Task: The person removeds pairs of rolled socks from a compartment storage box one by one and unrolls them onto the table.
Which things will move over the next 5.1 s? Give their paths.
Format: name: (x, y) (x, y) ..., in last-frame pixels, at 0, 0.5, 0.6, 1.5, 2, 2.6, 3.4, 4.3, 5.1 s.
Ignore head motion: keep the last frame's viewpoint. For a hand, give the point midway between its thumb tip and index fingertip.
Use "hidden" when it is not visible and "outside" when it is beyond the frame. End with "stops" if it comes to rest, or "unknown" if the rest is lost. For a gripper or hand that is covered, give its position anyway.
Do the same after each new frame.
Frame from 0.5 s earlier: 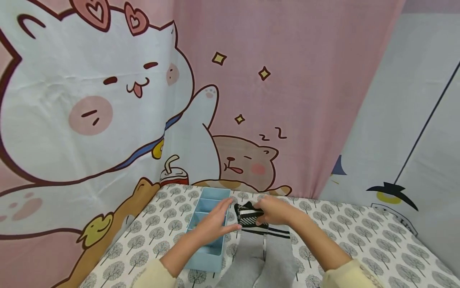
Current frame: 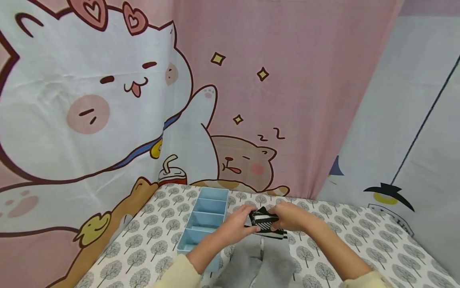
black and white patterned socks: (264, 221) (280, 227) (283, 228) (310, 248) (314, 254) (319, 258) (320, 262) (314, 254) (311, 255)
left hand: (265, 219) (280, 225) (284, 226) (309, 245) (312, 252) (315, 261) (324, 278) (328, 283) outside
right hand: (275, 228) (290, 235) (294, 235) (319, 254) (321, 260) (322, 246) (328, 247) (327, 239) (325, 242)

